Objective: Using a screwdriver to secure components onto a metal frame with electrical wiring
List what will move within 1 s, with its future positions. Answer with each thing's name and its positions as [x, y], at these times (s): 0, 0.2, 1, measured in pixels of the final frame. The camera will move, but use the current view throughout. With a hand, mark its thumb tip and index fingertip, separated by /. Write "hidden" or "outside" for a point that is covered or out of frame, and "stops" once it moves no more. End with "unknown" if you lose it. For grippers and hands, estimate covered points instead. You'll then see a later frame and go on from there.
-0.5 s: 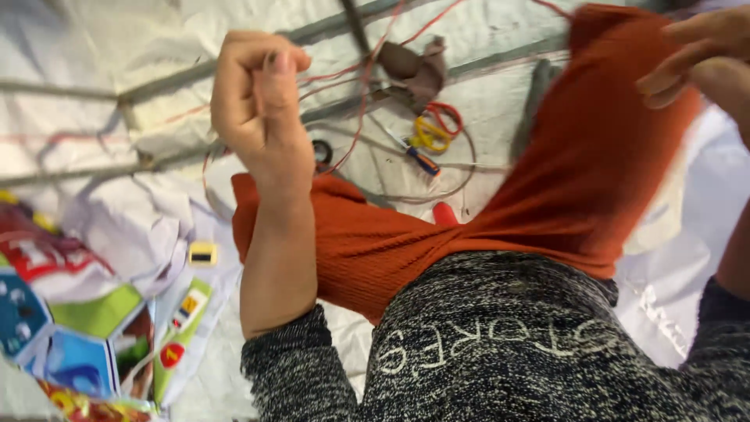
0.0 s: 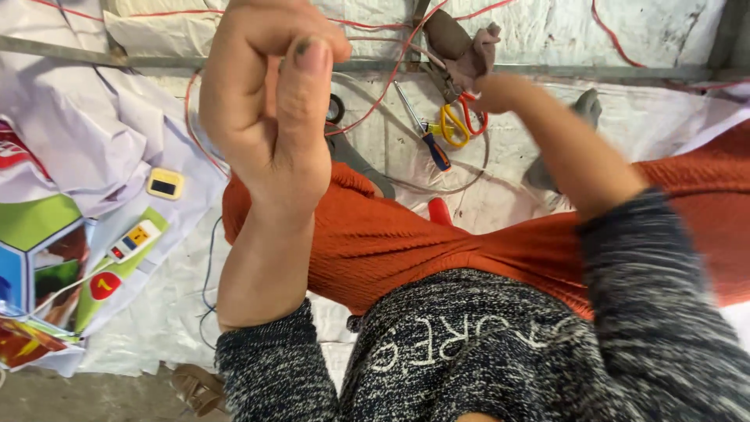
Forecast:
scissors with red and yellow handles: [459, 120] [454, 122] [452, 141]
left hand: [306, 44]/[331, 58] [295, 46]/[320, 57] [343, 21]/[358, 32]
right hand: [467, 107]/[473, 91] [451, 109]/[464, 101] [451, 110]/[451, 95]

